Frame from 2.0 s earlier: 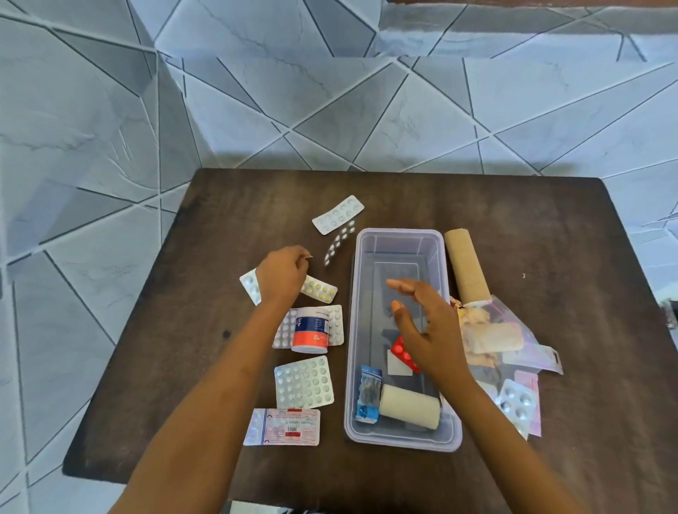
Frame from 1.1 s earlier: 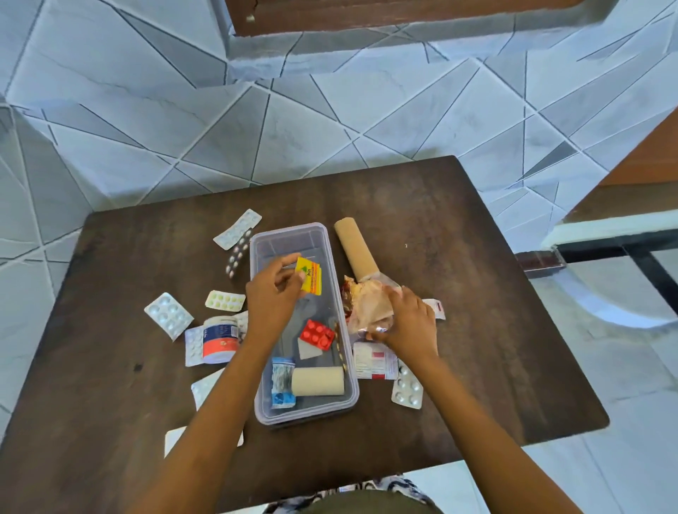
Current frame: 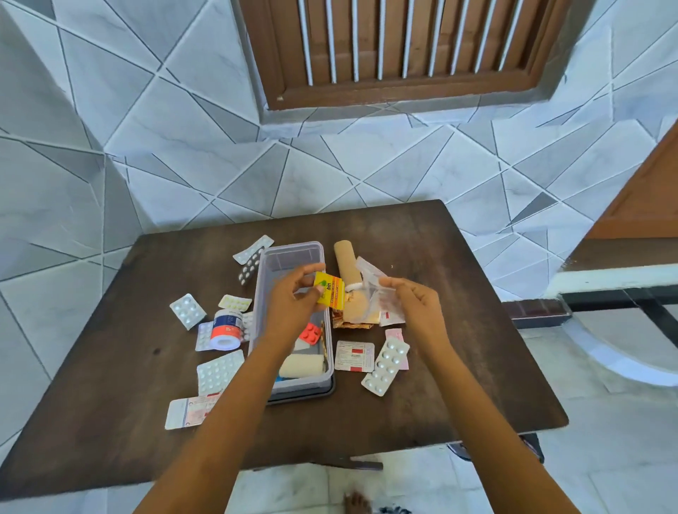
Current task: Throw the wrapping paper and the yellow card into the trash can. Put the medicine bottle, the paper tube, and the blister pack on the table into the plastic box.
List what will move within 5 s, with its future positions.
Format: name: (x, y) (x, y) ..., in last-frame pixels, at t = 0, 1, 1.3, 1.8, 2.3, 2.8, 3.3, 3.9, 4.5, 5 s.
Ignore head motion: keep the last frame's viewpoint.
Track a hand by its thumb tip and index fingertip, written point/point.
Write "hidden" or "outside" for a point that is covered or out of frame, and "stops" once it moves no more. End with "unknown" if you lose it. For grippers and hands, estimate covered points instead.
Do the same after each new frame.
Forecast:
yellow card: (329, 290) (665, 369) (653, 386) (514, 404) (467, 425) hidden hidden hidden hidden hidden
clear plastic wrapper: (373, 297) (667, 352) (659, 389) (541, 404) (478, 411) hidden hidden hidden hidden hidden
left hand: (318, 283)/(324, 263) (646, 366)/(657, 346) (632, 387)/(655, 382) (513, 409)/(516, 409) (475, 426)/(466, 419) (528, 399)/(515, 388) (675, 348)/(647, 315) (593, 416)/(528, 374) (293, 384)/(256, 354) (248, 328)/(241, 318)
right hand: (398, 284)/(379, 283) outside outside/(677, 377) (551, 400)/(551, 405) (487, 419)/(483, 417) (558, 395)/(550, 381) outside (600, 399)/(579, 337) (342, 375)/(343, 323) (326, 314)/(328, 286)

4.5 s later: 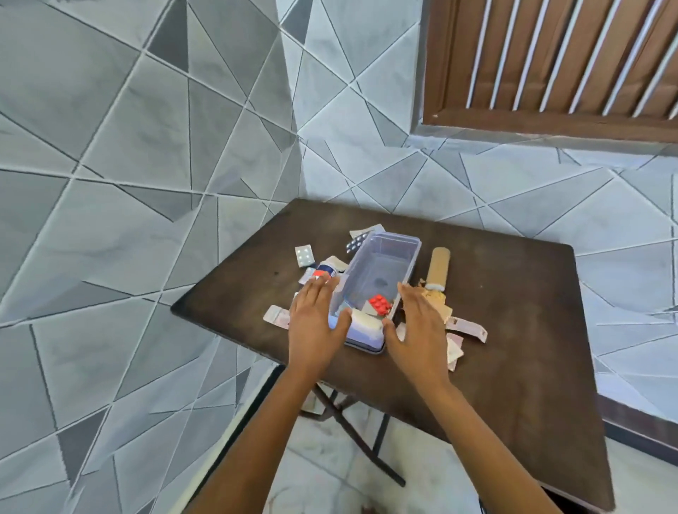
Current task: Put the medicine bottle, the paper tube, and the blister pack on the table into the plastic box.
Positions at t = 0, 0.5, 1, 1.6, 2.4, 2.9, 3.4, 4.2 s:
white medicine bottle with blue and orange label: (323, 272) (323, 272) (327, 269) (353, 233) (386, 244) (383, 261) (383, 249) (376, 250)
short tan bandage roll: (441, 312) (441, 312) (423, 298) (427, 297) (395, 246) (399, 264) (399, 258) (399, 255)
long brown paper tube: (438, 268) (438, 268) (438, 268) (438, 268) (438, 268) (438, 268) (438, 268) (435, 247)
dark silver blister strip: (357, 242) (357, 242) (357, 242) (357, 242) (357, 242) (357, 242) (357, 242) (360, 224)
left hand: (348, 306)/(333, 277) (336, 271)/(334, 264) (329, 277)/(321, 262) (359, 239)/(347, 225) (385, 247)/(384, 235) (376, 265)/(384, 248) (377, 249)/(380, 241) (355, 228)/(352, 226)
right hand: (383, 317)/(400, 284) (395, 285)/(406, 265) (420, 307)/(427, 298) (423, 299)/(432, 299) (391, 246)/(398, 238) (396, 270)/(399, 257) (398, 260)/(402, 256) (433, 257)/(450, 258)

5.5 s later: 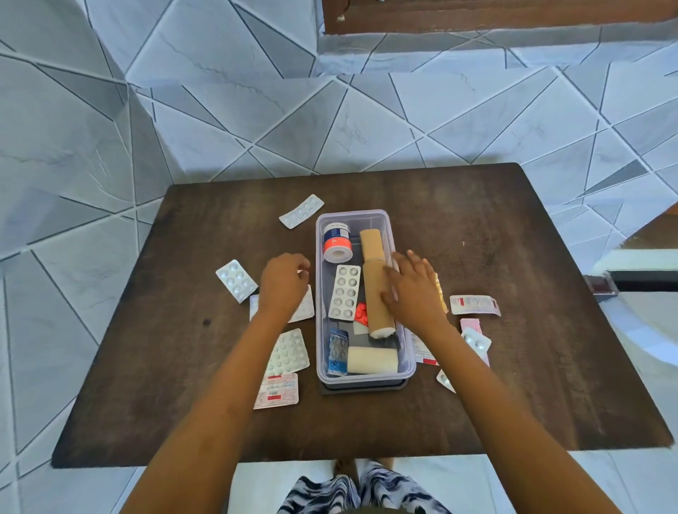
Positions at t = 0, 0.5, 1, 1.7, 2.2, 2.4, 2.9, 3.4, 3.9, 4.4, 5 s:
large white blister pack of small pills: (297, 305) (295, 307) (315, 251) (341, 308) (341, 308) (341, 308) (341, 308) hidden hidden hidden hidden
crinkled gold foil pack: (440, 291) (418, 285) (416, 233) (360, 269) (341, 288) (350, 283) stops
pale green blister pack: (287, 353) (287, 353) (287, 353) (287, 353) (287, 353) (287, 353) (285, 340) (348, 311) (349, 341) (341, 351) (341, 351)
silver medicine pack with red stripe: (424, 352) (424, 352) (424, 352) (424, 352) (424, 352) (424, 352) (424, 352) (423, 341) (382, 310) (352, 328) (344, 336)
left hand: (302, 267)/(306, 264) (293, 311)/(289, 282) (312, 231)/(301, 223) (323, 265)/(326, 258) (286, 278)/(291, 269) (287, 308)/(290, 300) (280, 325)/(275, 317) (345, 296)/(339, 282) (349, 320)/(344, 305) (312, 296)/(316, 293) (278, 397)/(285, 368)
right hand: (380, 287)/(383, 264) (413, 297)/(436, 274) (426, 237)/(447, 214) (373, 266)/(374, 253) (350, 287)/(345, 273) (348, 286)/(345, 270) (428, 310)/(424, 286) (422, 351)/(430, 328) (388, 312)/(385, 289) (357, 329)/(356, 305) (347, 324)/(345, 306)

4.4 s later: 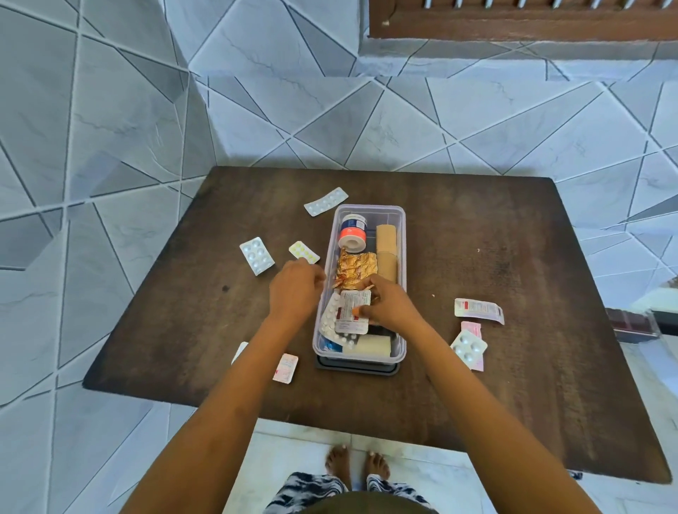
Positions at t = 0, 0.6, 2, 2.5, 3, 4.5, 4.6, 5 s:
silver medicine pack with red stripe: (353, 312) (344, 319) stops
pink and red printed medicine pack: (282, 368) (282, 368) (349, 291) (342, 280) (346, 291) (354, 318) stops
silver blister pack of large round pills: (467, 349) (467, 349) (468, 338) (380, 282) (392, 304) (385, 329) stops
small pink medicine strip: (472, 334) (472, 334) hidden (368, 265) (361, 273) stops
white medicine strip with red label: (479, 309) (479, 309) (479, 309) (479, 309) (479, 309) hidden hidden (379, 234)
silver-white blister pack of ten pills: (256, 255) (256, 255) (256, 255) (256, 255) (256, 255) (256, 255) (247, 245) (276, 243)
left hand: (319, 274)/(324, 273) (276, 362)/(286, 339) (351, 292)/(349, 275) (340, 270)/(337, 259) (339, 279)/(342, 276) (282, 242)/(281, 234) (279, 246)/(264, 235) (272, 242)/(264, 226)
right hand: (356, 311)/(359, 290) (345, 304)/(348, 288) (466, 320)/(471, 329) (372, 266)/(378, 262) (392, 279)/(393, 270) (437, 219)/(438, 212) (411, 203)/(412, 198) (385, 221)/(387, 215)

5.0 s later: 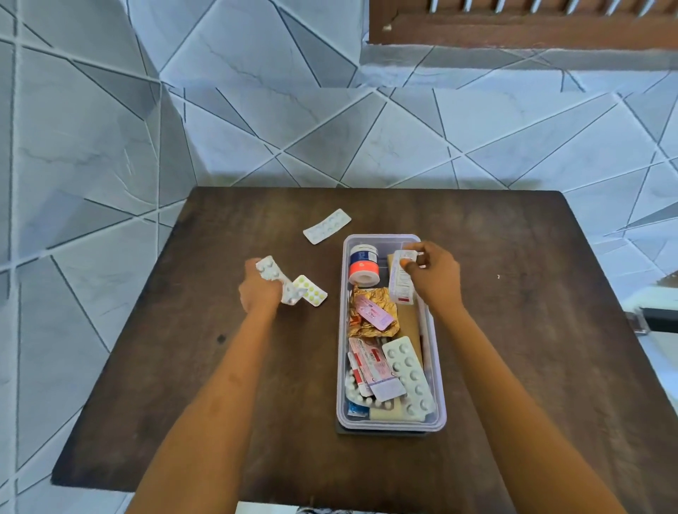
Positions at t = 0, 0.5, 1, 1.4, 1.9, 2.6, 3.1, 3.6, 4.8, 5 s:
silver-white blister pack of ten pills: (276, 280) (364, 299) (357, 297) stops
small blister pack of yellow pills: (309, 290) (309, 290) (309, 290) (315, 291) (295, 255) (279, 244) (279, 243) (303, 223) (402, 343) (402, 343)
long white blister strip: (326, 226) (326, 226) (326, 226) (326, 226) (318, 230) (317, 226) (319, 224) (351, 189) (447, 337) (429, 340)
left hand: (273, 282)/(262, 263) (368, 278)/(373, 274) (349, 263)/(350, 257) (321, 281)/(298, 261) (292, 261)/(292, 249) (282, 256)/(278, 246) (285, 257)/(279, 249) (299, 235)/(304, 228) (344, 317)/(343, 301) (353, 338)/(336, 317)
right hand: (406, 259)/(407, 249) (410, 258)/(407, 244) (397, 252)/(393, 241) (352, 219)/(350, 208) (328, 229)/(321, 211) (329, 226)/(328, 215) (330, 233)/(331, 210) (348, 192)/(356, 188) (428, 324)/(423, 294) (428, 343)/(437, 314)

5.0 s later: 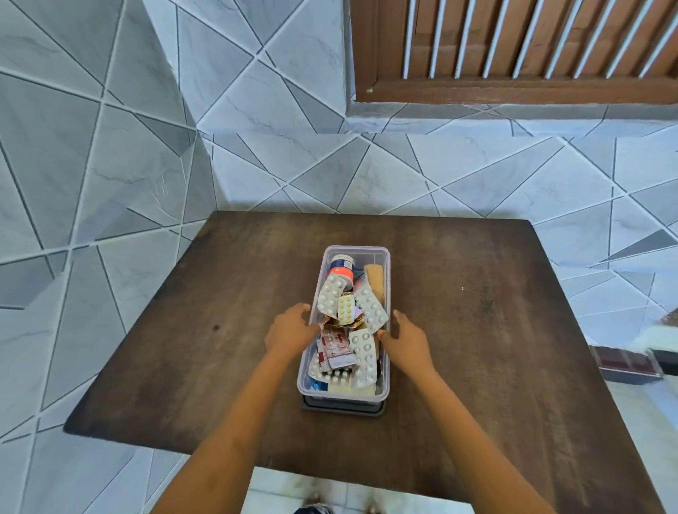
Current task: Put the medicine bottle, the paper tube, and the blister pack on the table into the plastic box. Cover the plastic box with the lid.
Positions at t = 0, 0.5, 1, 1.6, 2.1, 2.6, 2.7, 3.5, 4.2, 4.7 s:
clear plastic box: (349, 323) (328, 309) (263, 328) (280, 324) (335, 324) (371, 330) stops
dark grey box lid: (342, 408) (342, 408) (342, 408) (337, 338) (379, 294) (365, 301) (365, 309) (365, 318) (370, 311) (376, 298)
left hand: (319, 324)/(309, 309) (289, 318)/(293, 317) (230, 332)/(233, 330) (248, 332)/(249, 325) (299, 323)/(304, 318) (349, 284)/(357, 291) (357, 285)/(363, 295) (347, 297)/(343, 287) (351, 300)/(347, 298) (358, 281)/(357, 281)
right hand: (381, 330)/(394, 309) (358, 323)/(357, 310) (287, 339)/(293, 328) (357, 350)/(398, 343) (414, 288)/(423, 291) (371, 304)/(385, 302) (353, 314)/(367, 309) (414, 333)/(423, 329) (410, 328)/(416, 323) (411, 298)/(417, 296)

